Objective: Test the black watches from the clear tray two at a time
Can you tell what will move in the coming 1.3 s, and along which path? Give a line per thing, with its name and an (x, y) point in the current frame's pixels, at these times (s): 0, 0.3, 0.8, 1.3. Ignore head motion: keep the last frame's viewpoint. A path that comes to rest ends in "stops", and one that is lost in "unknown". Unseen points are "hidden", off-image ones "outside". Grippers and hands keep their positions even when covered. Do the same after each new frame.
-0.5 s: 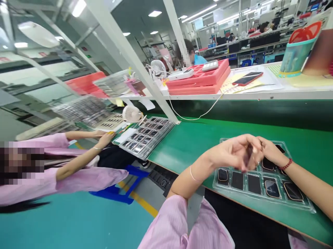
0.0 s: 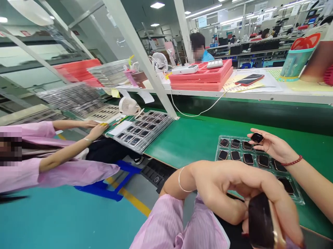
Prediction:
black smartwatch with rose-gold rim: (257, 138) (321, 208) (282, 162) (255, 140)

